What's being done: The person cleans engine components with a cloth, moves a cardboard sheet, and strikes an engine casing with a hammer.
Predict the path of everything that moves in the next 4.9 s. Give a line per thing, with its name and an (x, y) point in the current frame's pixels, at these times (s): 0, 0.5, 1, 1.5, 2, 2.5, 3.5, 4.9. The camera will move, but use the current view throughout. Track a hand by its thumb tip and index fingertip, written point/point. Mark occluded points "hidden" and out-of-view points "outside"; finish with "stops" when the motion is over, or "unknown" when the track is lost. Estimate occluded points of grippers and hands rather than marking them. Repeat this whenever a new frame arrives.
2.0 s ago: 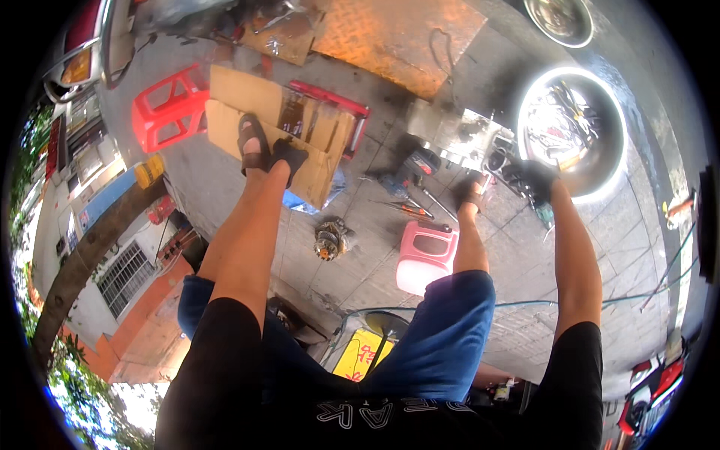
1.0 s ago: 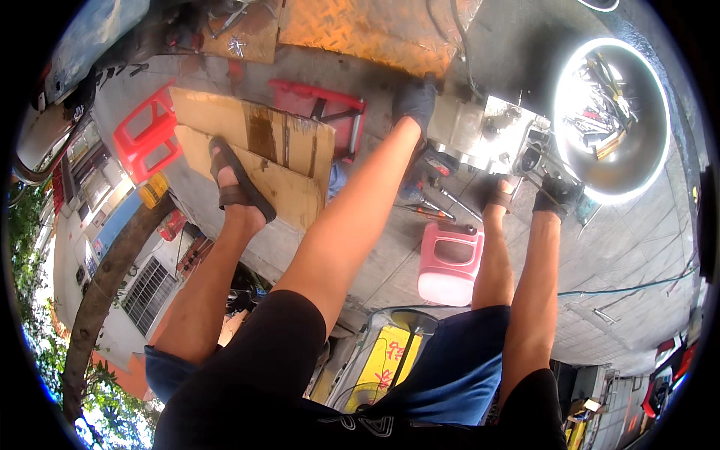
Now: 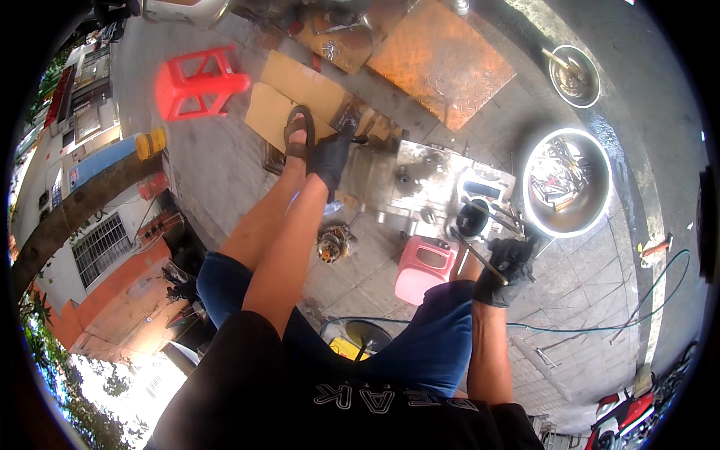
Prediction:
silver engine casing: (422, 186) (363, 151) (349, 143) (348, 146) (348, 147) (328, 144) (323, 140) (253, 164)
brown cardboard sheet: (309, 107) (309, 107) (309, 107) (309, 107) (309, 107) (309, 107) (309, 107) (278, 151)
left hand: (349, 136)/(352, 136) (305, 103)/(308, 109) (299, 99)/(303, 99) (299, 102)/(304, 100) (305, 114)/(314, 107) (288, 121)/(298, 116) (313, 129)/(323, 135) (324, 171)/(325, 173)
right hand: (524, 242)/(523, 232) (435, 180)/(421, 188) (414, 162)/(401, 182) (412, 163)/(401, 179) (424, 188)/(421, 190) (328, 193)/(342, 200) (278, 176)/(298, 157) (282, 199)/(273, 175)

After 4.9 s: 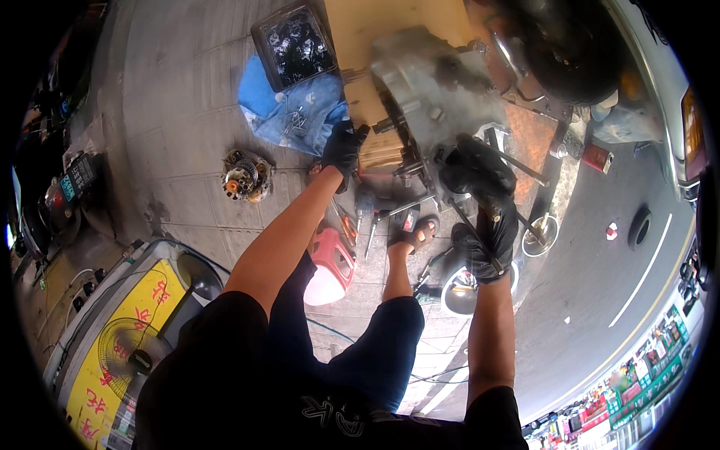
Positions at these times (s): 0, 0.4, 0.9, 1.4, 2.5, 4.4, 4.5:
silver engine casing: (439, 107) (424, 101) (420, 113) (414, 167) (382, 216) (407, 125) (411, 125)
brown cardboard sheet: (371, 67) (353, 73) (376, 43) (353, 95) (326, 98) (362, 104) (363, 102)
left hand: (358, 127)/(347, 123) (372, 121)/(366, 119) (391, 135)/(385, 129) (374, 171)/(366, 166) (352, 53)/(363, 63) (319, 31)/(328, 31) (316, 32)/(323, 32)
right hand: (452, 222)/(466, 177) (556, 184)/(513, 129) (585, 183)/(541, 121) (519, 290)/(495, 231) (504, 283)/(476, 249) (524, 206)/(527, 177) (526, 206)/(528, 178)

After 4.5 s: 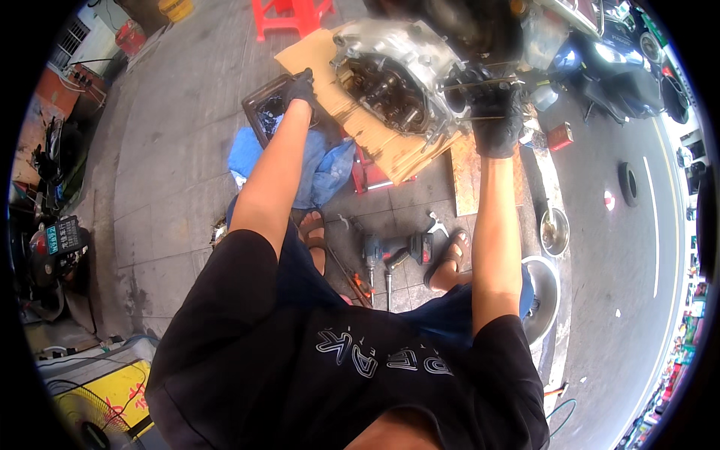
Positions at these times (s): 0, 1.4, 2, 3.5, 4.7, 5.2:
silver engine casing: (402, 77) (410, 83) (428, 88) (414, 85) (417, 87) (411, 91)
brown cardboard sheet: (354, 116) (378, 138) stops
claw hammer: (432, 227) hidden (448, 234) (492, 200) (453, 264) (404, 252)
left hand: (308, 67)/(312, 72) (385, 21)/(380, 15) (416, 29)/(412, 28) (385, 23)/(393, 21) (409, 27)/(409, 28) (409, 21)/(408, 22)
right hand: (514, 89)/(500, 71) (455, 120)/(452, 112) (459, 216)/(460, 218) (493, 190)/(487, 191) (450, 247)/(444, 258) (421, 253)/(411, 259)

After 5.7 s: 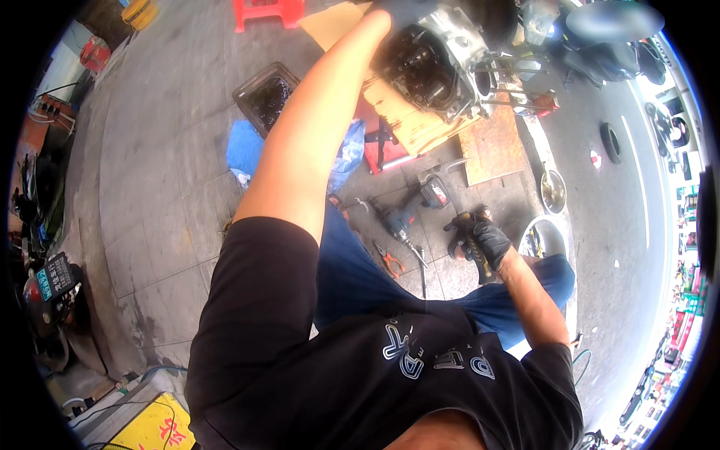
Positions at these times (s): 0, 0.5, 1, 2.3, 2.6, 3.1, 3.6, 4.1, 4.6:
silver engine casing: (436, 65) (454, 65) (509, 79) (480, 83) (477, 79) (467, 74) (470, 77) (465, 79) (456, 78)
claw hammer: (464, 214) (552, 172) (534, 106) (526, 129) (513, 119) (501, 117) (500, 119) (505, 119) (548, 130)
left hand: (433, 4)/(426, 4) (439, 12)/(434, 6) (501, 119)/(500, 66) (503, 59)/(502, 47) (502, 62)/(493, 56) (485, 67)/(496, 60) (497, 69)/(508, 63) (502, 73)/(504, 72) (495, 73)/(494, 69)
right hand: (459, 223)/(452, 228) (546, 166)/(535, 167) (537, 94)/(519, 94) (528, 129)/(511, 137) (511, 119)/(503, 131) (507, 115)/(501, 129) (501, 120)/(493, 140) (506, 119)/(497, 137) (550, 117)/(539, 117)

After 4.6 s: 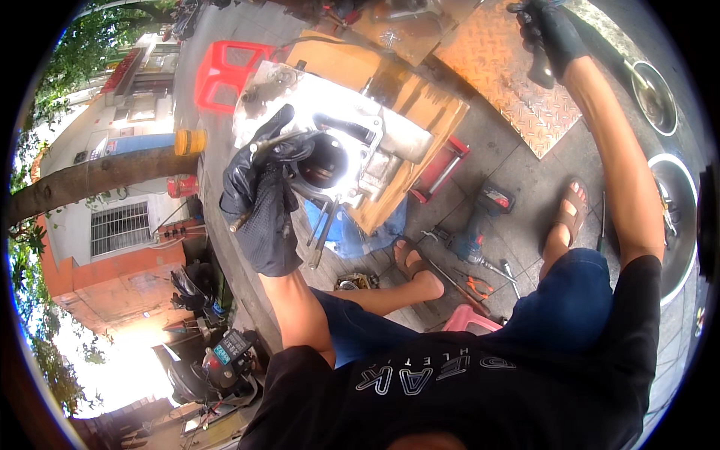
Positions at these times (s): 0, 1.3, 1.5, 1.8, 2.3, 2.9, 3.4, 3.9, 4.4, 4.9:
silver engine casing: (326, 133) (315, 126) (315, 126) (315, 126) (314, 123) (289, 142) (312, 114) (312, 111) (315, 107) (317, 106)
claw hammer: (536, 32) (505, 158) (500, 182) (494, 180) (519, 140) (239, 106) (221, 136) (241, 125) (212, 84) (255, 125)
left hand: (286, 155)/(290, 136) (225, 198)/(234, 184) (232, 195)/(240, 182) (254, 185)/(265, 177) (234, 177)/(241, 164) (263, 253)/(236, 205) (311, 174)/(295, 146) (301, 162)/(300, 142) (311, 162)/(305, 126) (312, 159)/(320, 123)
right hand: (516, 8)/(505, 21) (498, 155)/(501, 190) (494, 181)/(493, 214) (488, 181)/(482, 205) (529, 137)/(518, 142) (223, 156)/(322, 130) (190, 174)/(231, 101) (215, 157)/(253, 93) (204, 127)/(240, 59) (219, 157)/(265, 82)

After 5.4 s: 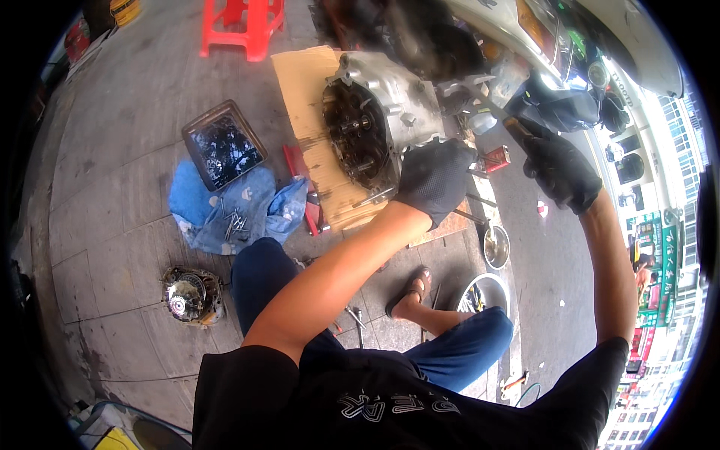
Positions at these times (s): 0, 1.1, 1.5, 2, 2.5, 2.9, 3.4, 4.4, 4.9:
silver engine casing: (382, 118) (375, 118) (374, 115) (378, 114) (382, 116) (381, 118) (384, 112) (397, 146) (397, 146)
claw hammer: (511, 124) (479, 145) (486, 129) (483, 149) (514, 117) (512, 134) (486, 135) (380, 404) (380, 404)
left hand: (454, 164)/(469, 155) (445, 160)/(466, 145) (446, 159)/(464, 144) (445, 163)/(463, 148) (452, 162)/(470, 149) (449, 163)/(472, 148) (450, 160)/(469, 146) (395, 138)/(393, 118) (361, 214)/(370, 192)
right hand: (533, 133)/(518, 122) (502, 162)/(489, 151) (516, 149)/(501, 130) (502, 172)/(490, 148) (532, 138)/(522, 118) (529, 153)/(518, 136) (522, 159)/(502, 138) (355, 406)/(353, 406) (416, 375)/(414, 375)

